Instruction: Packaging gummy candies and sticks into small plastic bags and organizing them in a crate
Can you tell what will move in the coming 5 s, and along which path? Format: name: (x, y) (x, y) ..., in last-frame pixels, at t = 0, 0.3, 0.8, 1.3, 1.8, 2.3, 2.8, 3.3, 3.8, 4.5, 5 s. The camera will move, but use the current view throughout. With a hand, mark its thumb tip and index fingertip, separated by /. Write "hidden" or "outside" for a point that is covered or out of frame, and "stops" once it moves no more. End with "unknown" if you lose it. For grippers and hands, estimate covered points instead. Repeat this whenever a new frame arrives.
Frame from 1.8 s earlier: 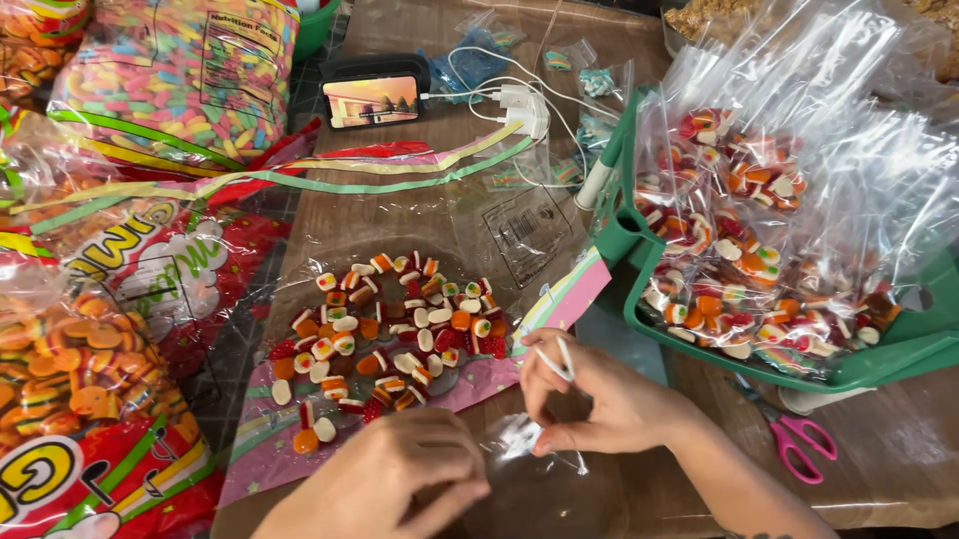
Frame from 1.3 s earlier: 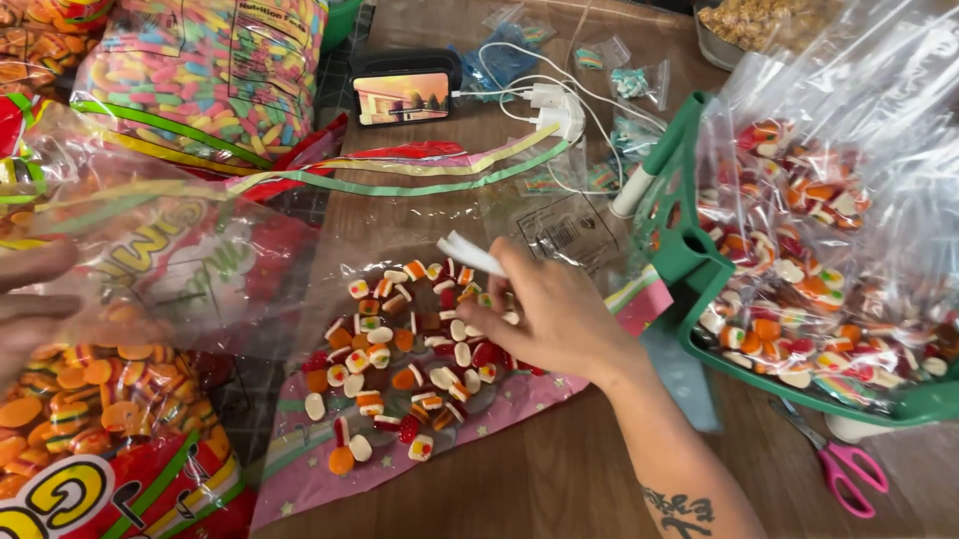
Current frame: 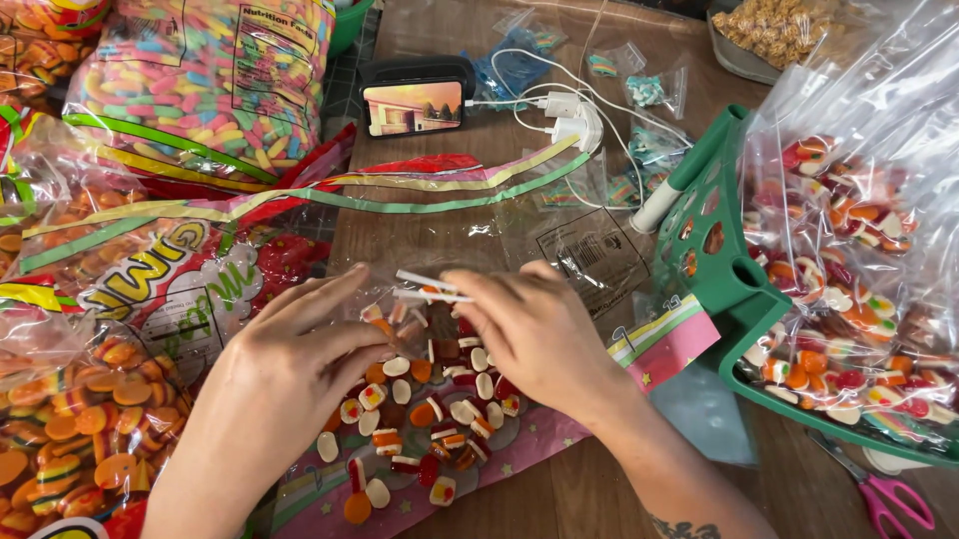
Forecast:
white plastic tweezers: (433, 287) (448, 352) (417, 358) (402, 370) (403, 370) (448, 309) (450, 370) (429, 360) (428, 351) (463, 267) (431, 353)
red and white gummy: hidden hidden hidden (389, 367) (382, 372) (398, 305) (378, 306) (377, 305) (377, 306) hidden hidden
orange and white gummy: hidden hidden hidden hidden hidden hidden hidden hidden hidden (390, 315) (371, 316)
left hand: (378, 354)/(384, 348) (366, 337)/(363, 323) (367, 336)/(362, 329) (367, 334)/(362, 329) (366, 332)/(360, 328) (376, 341)/(379, 334) (374, 336)/(371, 328) (373, 336)/(369, 328) (375, 336)/(369, 329) (367, 329)/(371, 313) (353, 320)/(353, 305)
right hand: (466, 309)/(449, 281) (485, 351)/(483, 366) (470, 351)/(452, 362) (454, 371)/(442, 380) (444, 379)/(437, 373) (476, 319)/(454, 303) (494, 371)/(458, 366) (468, 362)/(458, 362) (461, 374)/(442, 372) (488, 287)/(470, 257) (465, 325)/(439, 318)

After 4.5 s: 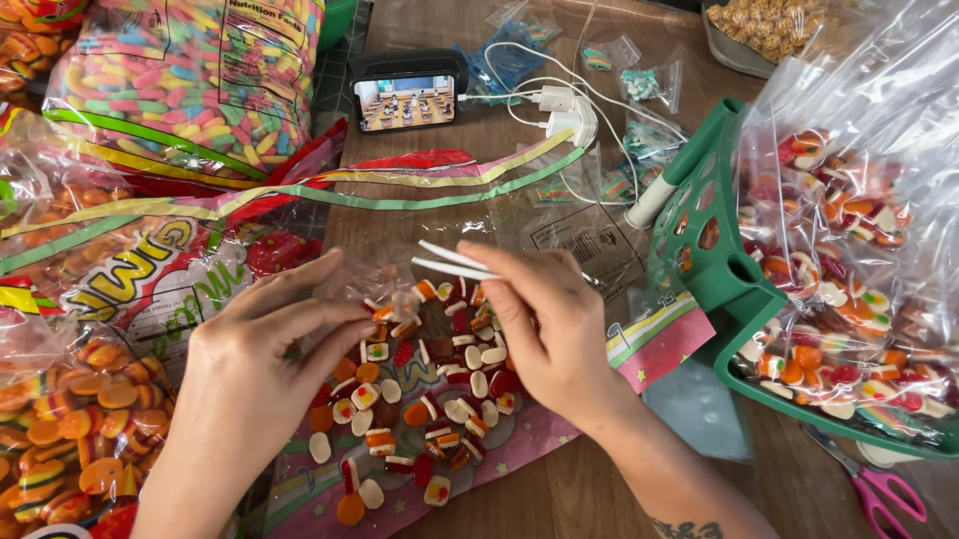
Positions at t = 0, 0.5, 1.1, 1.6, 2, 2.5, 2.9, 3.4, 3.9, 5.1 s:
white plastic tweezers: (457, 264) (427, 351) (432, 276) (450, 341) (431, 353) (469, 283) (453, 277) (401, 342) (418, 300) (411, 376)
small clear plastic bag: (370, 296) (352, 292) (370, 299) (359, 297) (356, 298) (368, 300) (366, 300) (360, 296) (369, 299) (344, 297)
orange and white gummy: (384, 313) (364, 315) (380, 319) hidden hidden hidden hidden hidden hidden hidden
left hand: (360, 328)/(363, 312) (345, 319)/(345, 303) (364, 330)/(367, 316) (356, 323)/(357, 311) (355, 322)/(356, 312) (367, 330)/(367, 317) (361, 329)/(361, 318) (361, 327)/(358, 314) (373, 334)/(371, 320) (332, 312)/(334, 300)
right hand: (483, 284)/(464, 253) (461, 323)/(434, 315) (461, 294)/(444, 266) (494, 350)/(475, 350) (478, 355)/(466, 367) (489, 286)/(474, 282) (471, 292)/(453, 272) (434, 333)/(407, 335) (436, 301)/(422, 284) (435, 373)/(415, 364)

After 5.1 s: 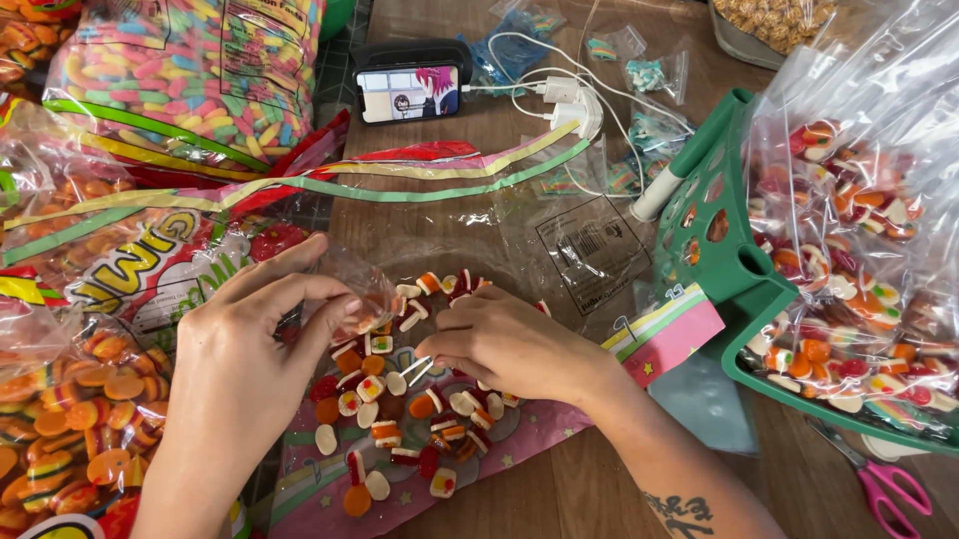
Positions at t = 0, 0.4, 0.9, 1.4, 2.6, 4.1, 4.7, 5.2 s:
white plastic tweezers: (420, 368) (419, 338) (419, 295) (471, 292) (426, 312) (469, 382) (451, 336) (440, 291)
small clear plastic bag: (354, 289) (357, 288) (371, 293) (372, 295) (372, 295) (379, 294) stops
red and white gummy: (396, 383) (391, 344) (385, 284) (398, 307) hidden hidden hidden hidden
left hand: (342, 304)/(344, 292) (348, 305)/(349, 295) (371, 318)/(373, 307) (367, 315)/(368, 299) (372, 319)/(372, 310) (378, 323)/(375, 307) (384, 331)/(380, 316) (387, 338)/(395, 319)
right hand: (444, 365)/(423, 356) (431, 367)/(437, 374) (438, 310)/(433, 279) (482, 299)/(464, 281) (450, 325)/(443, 314) (478, 381)/(507, 400) (481, 343)/(474, 344) (451, 307)/(438, 276)

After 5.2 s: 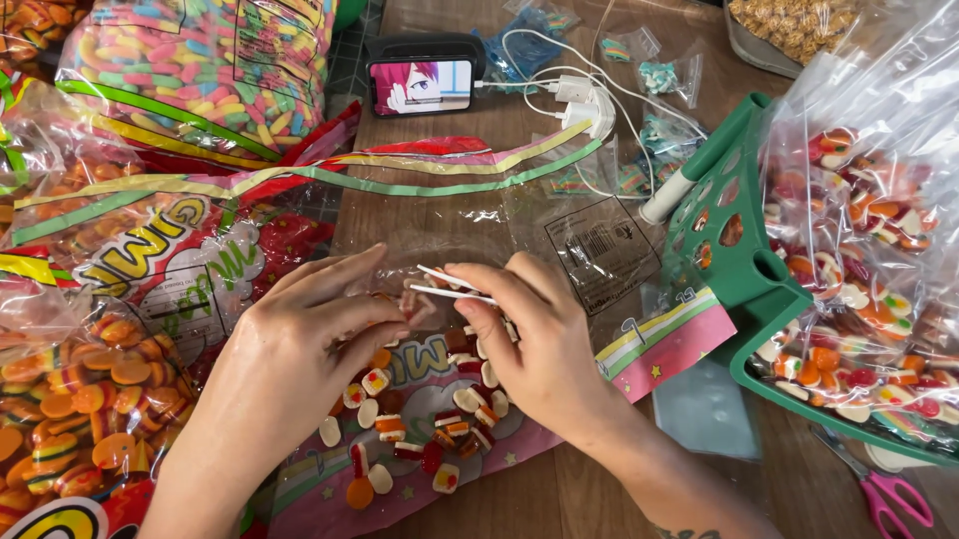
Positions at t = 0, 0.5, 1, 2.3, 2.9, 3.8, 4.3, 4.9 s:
white plastic tweezers: (453, 286) (408, 400) (464, 308) (454, 317) (728, 355) outside outside hidden
small clear plastic bag: (394, 292) (386, 286) (385, 292) (373, 286) (381, 318) outside outside (918, 176)
brown and orange gummy: (393, 401) (393, 401) (421, 305) hidden hidden hidden hidden hidden
orange layered gummy: hidden hidden hidden (410, 316) (398, 344) hidden hidden hidden
left hand: (398, 332)/(406, 313) (385, 314)/(379, 301) (396, 326)/(395, 312) (382, 316)/(379, 300) (335, 310)/(346, 280) outside (353, 479)/(353, 378) (402, 528)/(403, 461)
right hand: (463, 302)/(451, 271) (436, 396)/(433, 391) (474, 319)/(467, 307) (468, 322)/(459, 307) (788, 381)/(729, 395) outside (952, 240)/outside (862, 221)/(945, 203)

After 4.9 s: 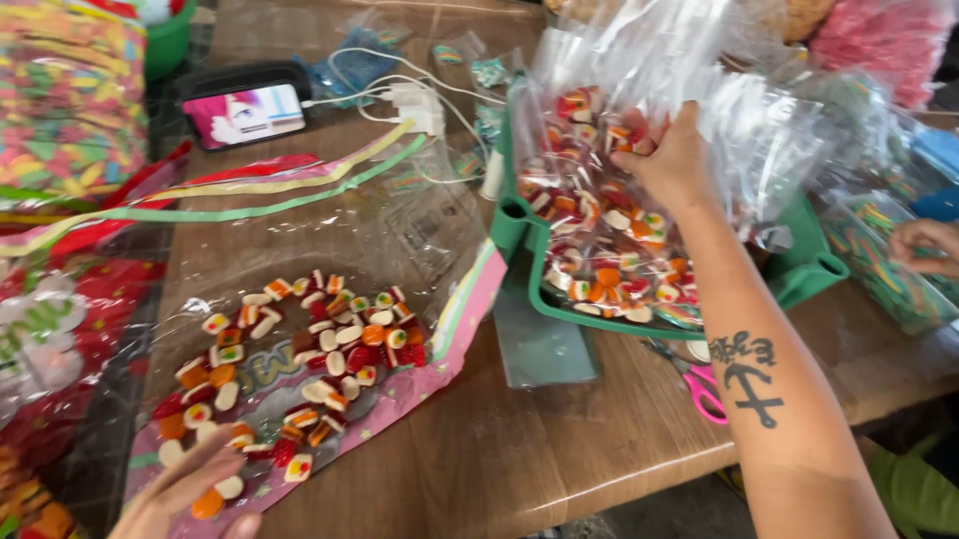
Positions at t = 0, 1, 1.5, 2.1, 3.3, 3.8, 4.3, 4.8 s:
white plastic tweezers: hidden (890, 182) (610, 387) (688, 455) (336, 221) (333, 329) (280, 316) (218, 300)
small clear plastic bag: hidden (546, 331) (555, 351) (605, 415) (6, 292) (85, 307) (49, 295) (145, 284)
left hand: (258, 514)/(249, 452) (536, 385)/(551, 367) (554, 379)/(546, 372) (562, 422)/(568, 417) outside (80, 339)/(79, 333) (59, 310)/(60, 303) (140, 318)/(134, 307)
right hand: (615, 157)/(661, 130) (759, 237)/(827, 234) (585, 407)/(599, 386) (593, 437)/(652, 428) (321, 285)/(377, 251) (367, 324)/(370, 337) (277, 350)/(236, 363) (261, 289)/(234, 292)

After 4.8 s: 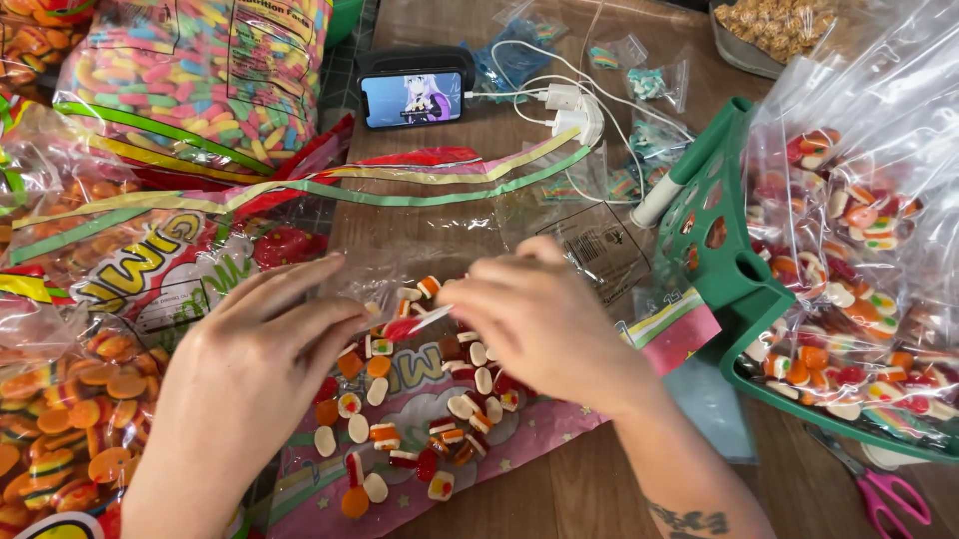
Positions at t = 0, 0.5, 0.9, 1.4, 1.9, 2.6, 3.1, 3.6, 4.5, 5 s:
white plastic tweezers: (429, 317) (461, 255) (439, 359) (395, 361) (435, 265) (428, 274) (424, 280) (427, 328) (438, 299) hidden
small clear plastic bag: (364, 287) (366, 288) (345, 282) (357, 285) (364, 293) (354, 290) (376, 295) (367, 285) (362, 279) (354, 280)
red and white gummy: (400, 328) (418, 271) hidden hidden hidden hidden hidden hidden hidden hidden
red and white gummy: (376, 391) (376, 391) (376, 391) (381, 370) (381, 299) hidden hidden hidden hidden hidden
round orange gummy: (378, 365) (378, 365) (378, 365) (378, 365) (378, 365) (374, 362) (389, 310) hidden hidden hidden
left hand: (363, 327)/(357, 313) (368, 321)/(370, 308) (340, 300)/(342, 291) (361, 316)/(357, 304) (372, 325)/(380, 311) (362, 317)/(360, 304) (378, 336)/(388, 321) (368, 318)/(366, 304) (360, 314)/(362, 302) (352, 311)/(355, 297)
right hand: (473, 314)/(445, 311) (478, 269)/(461, 242) (463, 357)/(440, 345) (425, 345)/(419, 361) (449, 281)/(433, 248) (420, 349)/(415, 368) (442, 290)/(424, 262) (453, 343)/(455, 357) (464, 308)/(442, 287) (417, 347)/(416, 361)

